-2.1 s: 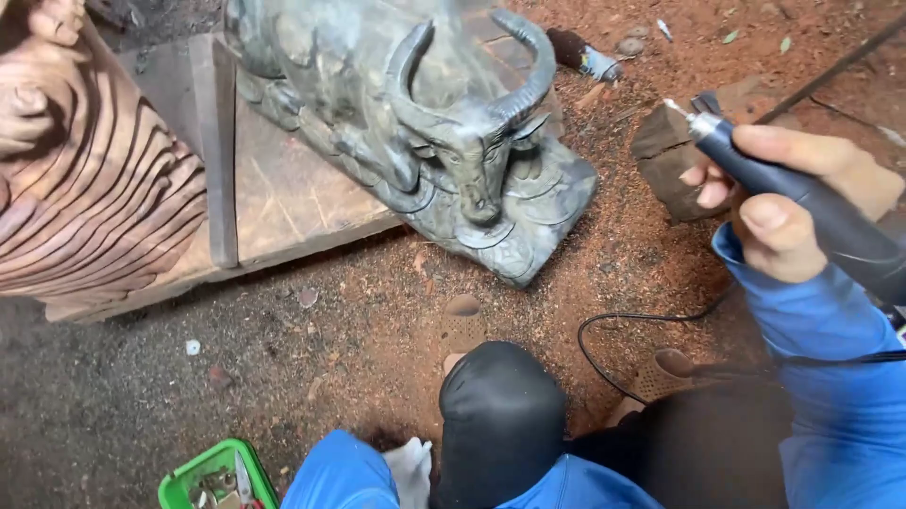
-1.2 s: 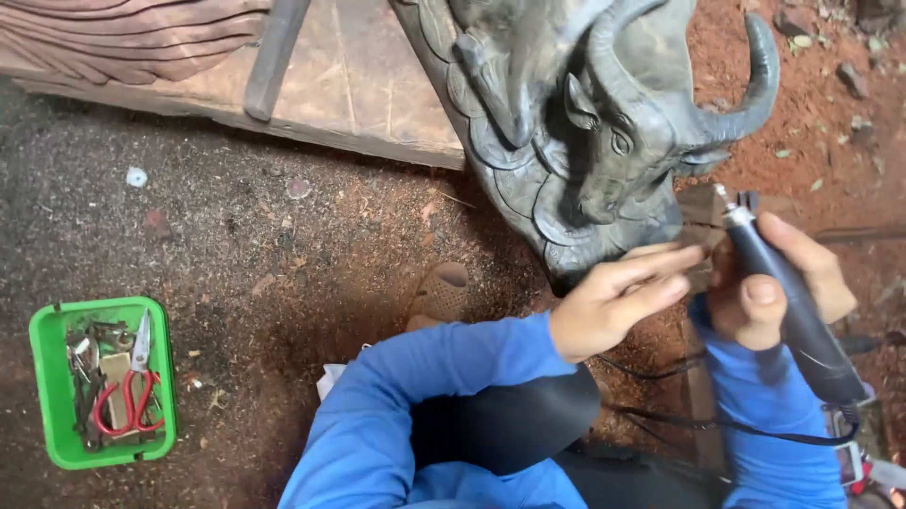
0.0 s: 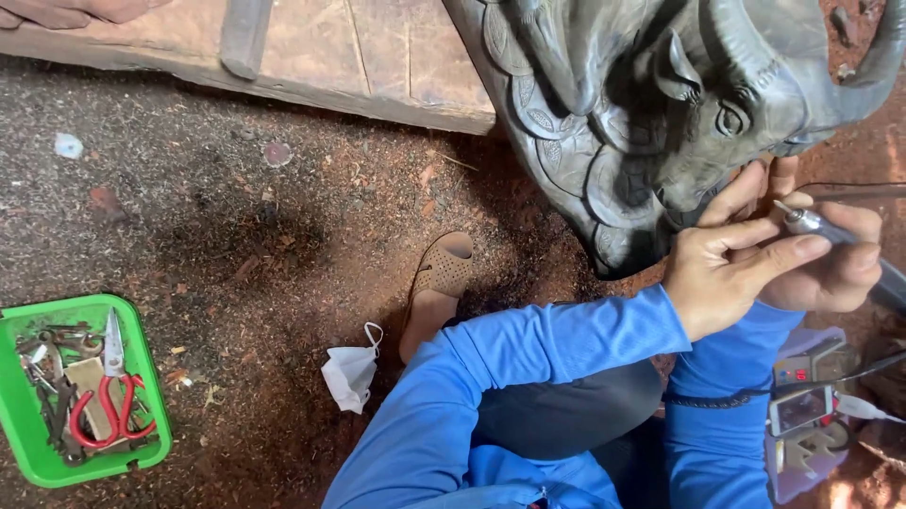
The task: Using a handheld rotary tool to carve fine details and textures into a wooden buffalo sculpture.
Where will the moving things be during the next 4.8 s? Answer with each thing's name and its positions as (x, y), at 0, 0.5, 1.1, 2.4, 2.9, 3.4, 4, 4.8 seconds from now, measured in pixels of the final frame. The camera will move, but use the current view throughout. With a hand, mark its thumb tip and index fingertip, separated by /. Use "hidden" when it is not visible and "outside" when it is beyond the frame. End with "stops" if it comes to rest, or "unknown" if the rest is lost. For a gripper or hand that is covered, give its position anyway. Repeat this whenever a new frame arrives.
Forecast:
black handheld rotary carving tool: (855, 257) (865, 260) (874, 254) (858, 249) (853, 247) (861, 246) stops
left hand: (796, 248)/(806, 224) (802, 223)/(810, 195) (798, 214)/(807, 194) (782, 208)/(791, 178) stops
right hand: (833, 252)/(815, 215) (822, 227)/(815, 195) (821, 209)/(816, 197) (810, 207)/(798, 194) (801, 204)/(791, 186) (814, 206)/(804, 184) (818, 201)/(801, 188) (810, 204)/(798, 179)

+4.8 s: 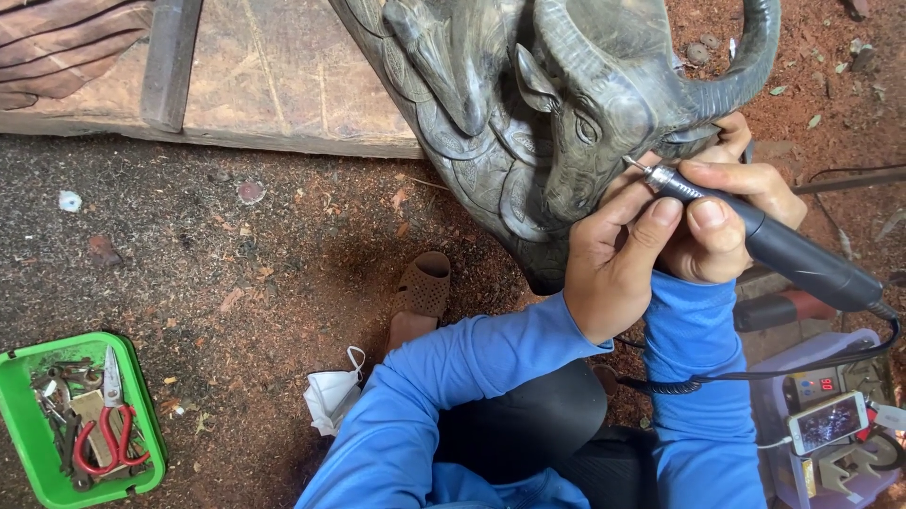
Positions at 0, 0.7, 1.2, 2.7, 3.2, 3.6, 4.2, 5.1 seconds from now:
black handheld rotary carving tool: (763, 238) (766, 233) (771, 232) (779, 223) (768, 240) (767, 234) (725, 317) (801, 231)
left hand: (667, 206)/(682, 175) (668, 205)/(681, 178) (669, 202)/(688, 178) (678, 198)/(701, 190) (669, 208)/(683, 174) (665, 205)/(681, 175) (694, 257)/(703, 228) (738, 181)/(741, 164)
right hand: (703, 203)/(695, 175) (706, 200)/(696, 173) (709, 201)/(698, 174) (721, 194)/(703, 164) (709, 210)/(698, 178) (703, 201)/(691, 171) (718, 340)/(725, 249) (734, 195)/(733, 161)

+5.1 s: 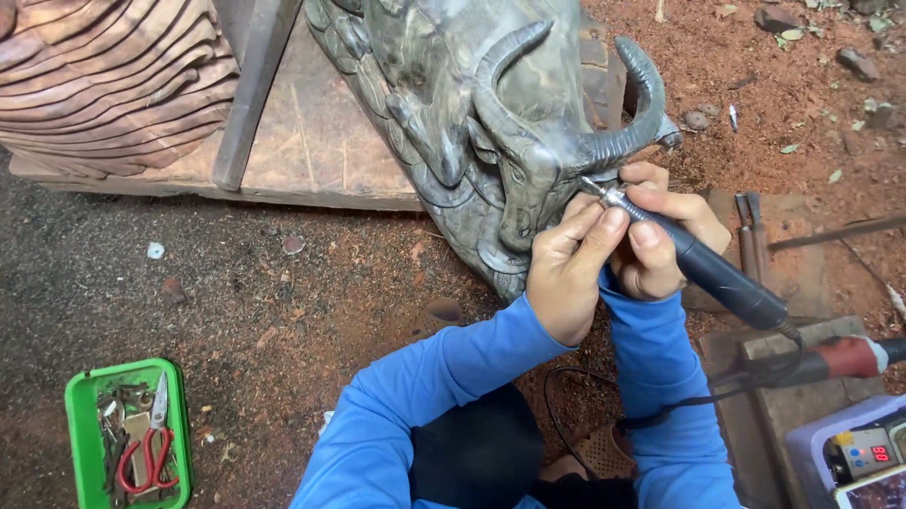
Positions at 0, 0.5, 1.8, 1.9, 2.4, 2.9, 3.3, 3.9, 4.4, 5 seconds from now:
black handheld rotary carving tool: (691, 254) (682, 253) (708, 247) (709, 251) (693, 242) (705, 235) (706, 233) (708, 229) stops
left hand: (626, 214)/(635, 202) (617, 212)/(629, 210) (628, 213)/(642, 219) (626, 218)/(642, 215) (613, 212)/(631, 201) (625, 207)/(635, 221) (620, 206)/(637, 218) (622, 203)/(638, 210) (631, 205)/(642, 195) (633, 214)/(639, 191)
right hand: (634, 227)/(635, 201) (624, 224)/(628, 199) (652, 220)/(646, 194) (651, 225)/(645, 198) (635, 218)/(629, 192) (652, 212)/(643, 187) (654, 211)/(643, 181) (652, 208)/(640, 180) (668, 206)/(651, 179) (681, 215)/(658, 191)

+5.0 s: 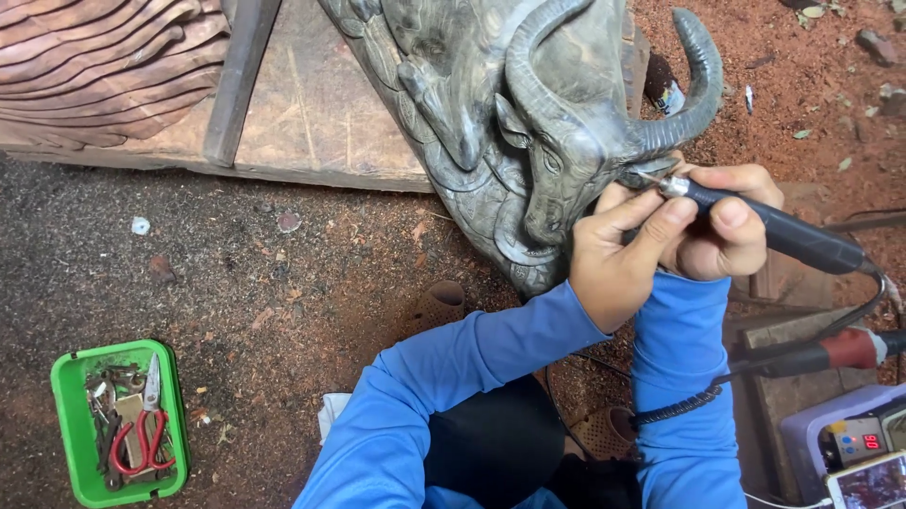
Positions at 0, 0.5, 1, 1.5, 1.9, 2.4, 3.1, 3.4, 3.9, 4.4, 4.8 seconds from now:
black handheld rotary carving tool: (763, 222) (756, 220) (757, 218) (757, 215) (755, 214) (761, 211) (806, 214) (799, 210) (795, 239) (744, 222) (742, 223)
left hand: (680, 208)/(687, 181) (670, 196)/(685, 184) (680, 198)/(690, 181) (676, 199)/(686, 184) (681, 194)/(692, 184) (679, 193)/(694, 190) (688, 188)/(709, 196) (687, 182)/(708, 195) (702, 207)/(715, 198) (672, 207)/(666, 179) (668, 207)/(666, 180)
right hand: (726, 208)/(700, 179) (709, 199)/(692, 167) (722, 200)/(695, 173) (721, 199)/(694, 172) (726, 196)/(697, 171) (724, 196)/(697, 169) (741, 193)/(712, 157) (736, 189)/(715, 151) (766, 216)/(733, 183) (712, 205)/(683, 180) (711, 211)/(682, 175)

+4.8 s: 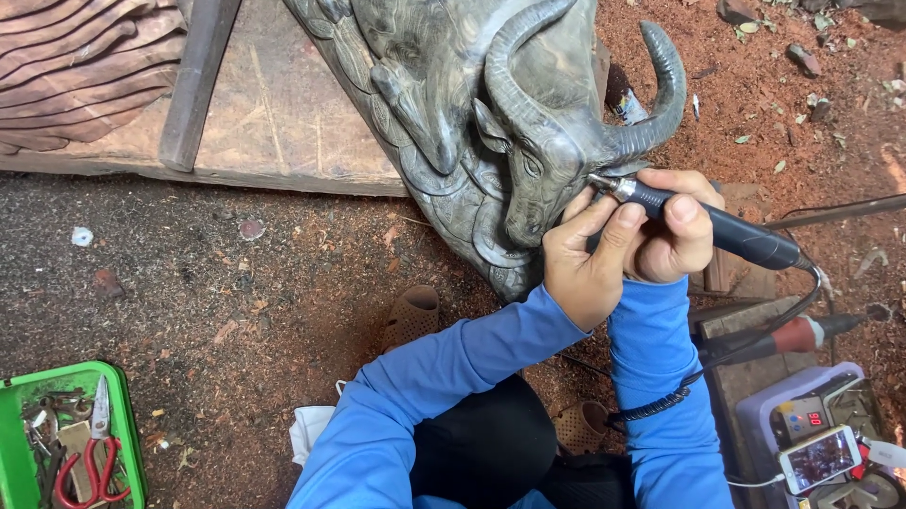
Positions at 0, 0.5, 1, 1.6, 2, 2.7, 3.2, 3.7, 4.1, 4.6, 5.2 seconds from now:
black handheld rotary carving tool: (708, 223) (716, 235) (716, 230) (714, 231) (712, 232) (712, 233) (718, 230) (721, 233) (738, 268) (695, 293) (632, 313)
left hand: (642, 210)/(639, 184) (640, 213)/(652, 196) (632, 207)/(649, 219) (640, 207)/(656, 208) (629, 209)/(650, 214) (635, 208)/(651, 199) (645, 205)/(655, 211) (649, 204)/(653, 216) (657, 249)/(669, 217) (335, 100)/(332, 83) outside
right hand: (678, 212)/(650, 178) (689, 218)/(664, 189) (677, 209)/(654, 182) (682, 210)/(655, 183) (671, 211)/(650, 183) (672, 210)/(648, 183) (684, 205)/(656, 180) (683, 207)/(658, 184) (727, 243)/(722, 206) (705, 253)/(712, 231) (632, 280)/(642, 259)

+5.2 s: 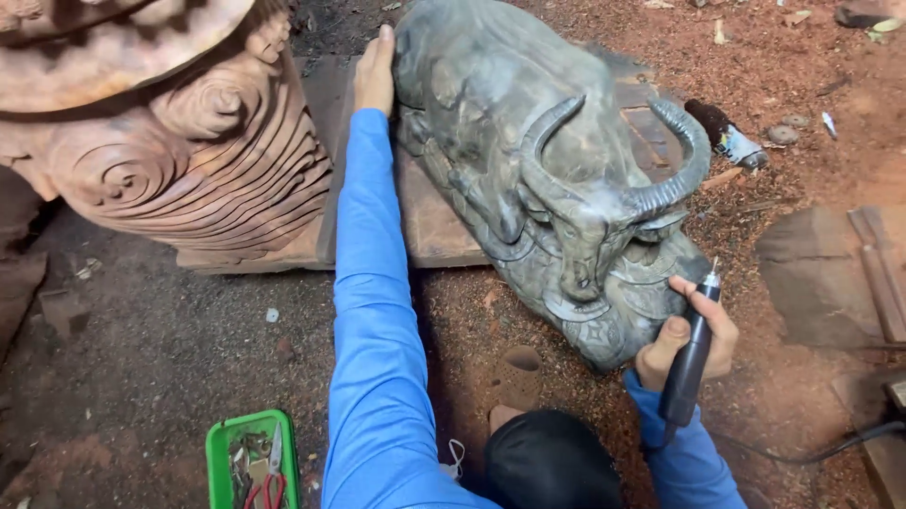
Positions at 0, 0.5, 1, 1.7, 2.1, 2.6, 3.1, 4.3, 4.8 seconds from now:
black handheld rotary carving tool: (689, 353) (663, 370) (786, 278) outside (801, 355) (761, 276) (741, 265) (623, 253) (620, 243)
grey-green wooden buffalo sculpture: (531, 158) (529, 173) (548, 160) (558, 146) stops
left hand: (384, 33)/(394, 35) (396, 32)/(379, 53) (366, 81)/(359, 96) (693, 294)/(710, 284) (743, 275)/(769, 268) (701, 214)/(730, 202) (697, 208)/(724, 207) (676, 195)/(664, 219) (669, 196)/(662, 215)
right hand: (678, 318)/(696, 298) (655, 346)/(671, 326) (780, 248)/(788, 234) (892, 259)/outside (766, 306)/(788, 276) (714, 249)/(728, 206) (703, 237)/(717, 200) (622, 261)/(691, 205) (627, 250)/(701, 194)

